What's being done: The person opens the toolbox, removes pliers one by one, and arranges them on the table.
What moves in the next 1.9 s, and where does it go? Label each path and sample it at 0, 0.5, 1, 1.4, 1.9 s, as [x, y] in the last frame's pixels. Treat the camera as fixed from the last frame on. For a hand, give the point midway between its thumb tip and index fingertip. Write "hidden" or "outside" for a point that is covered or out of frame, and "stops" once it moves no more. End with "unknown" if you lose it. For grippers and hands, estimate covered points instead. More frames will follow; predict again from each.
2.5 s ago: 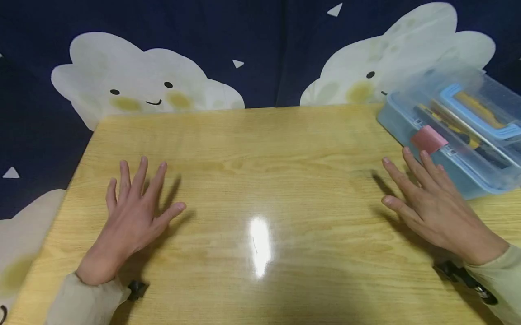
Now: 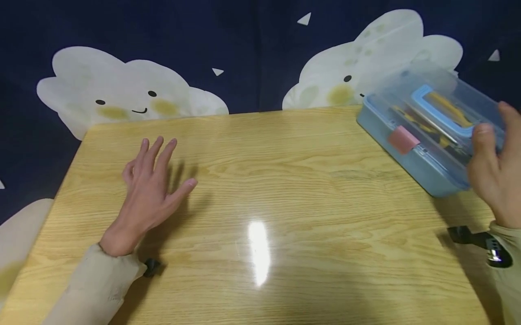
left hand: [189, 160] [200, 155] [213, 153] [229, 148] [238, 144]
right hand: [498, 110] outside [503, 122] stops

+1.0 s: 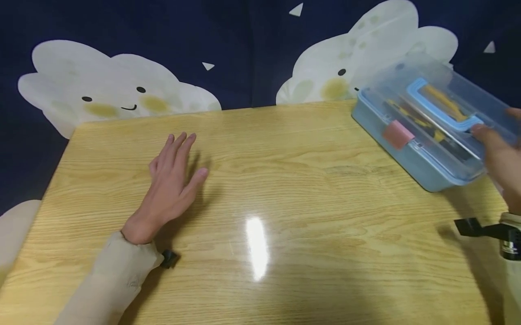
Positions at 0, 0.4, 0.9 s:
left hand: [203, 150] [220, 145] [229, 141]

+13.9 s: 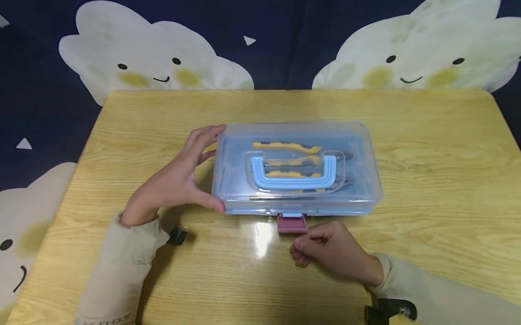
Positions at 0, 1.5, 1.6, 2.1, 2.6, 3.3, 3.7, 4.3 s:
left hand: [229, 166] [224, 171] [224, 171] [223, 171] [222, 169] [222, 166] [222, 164] [216, 155]
right hand: [296, 248] [360, 181] [361, 180] [359, 183] [362, 180] [362, 182] [363, 179] [370, 169]

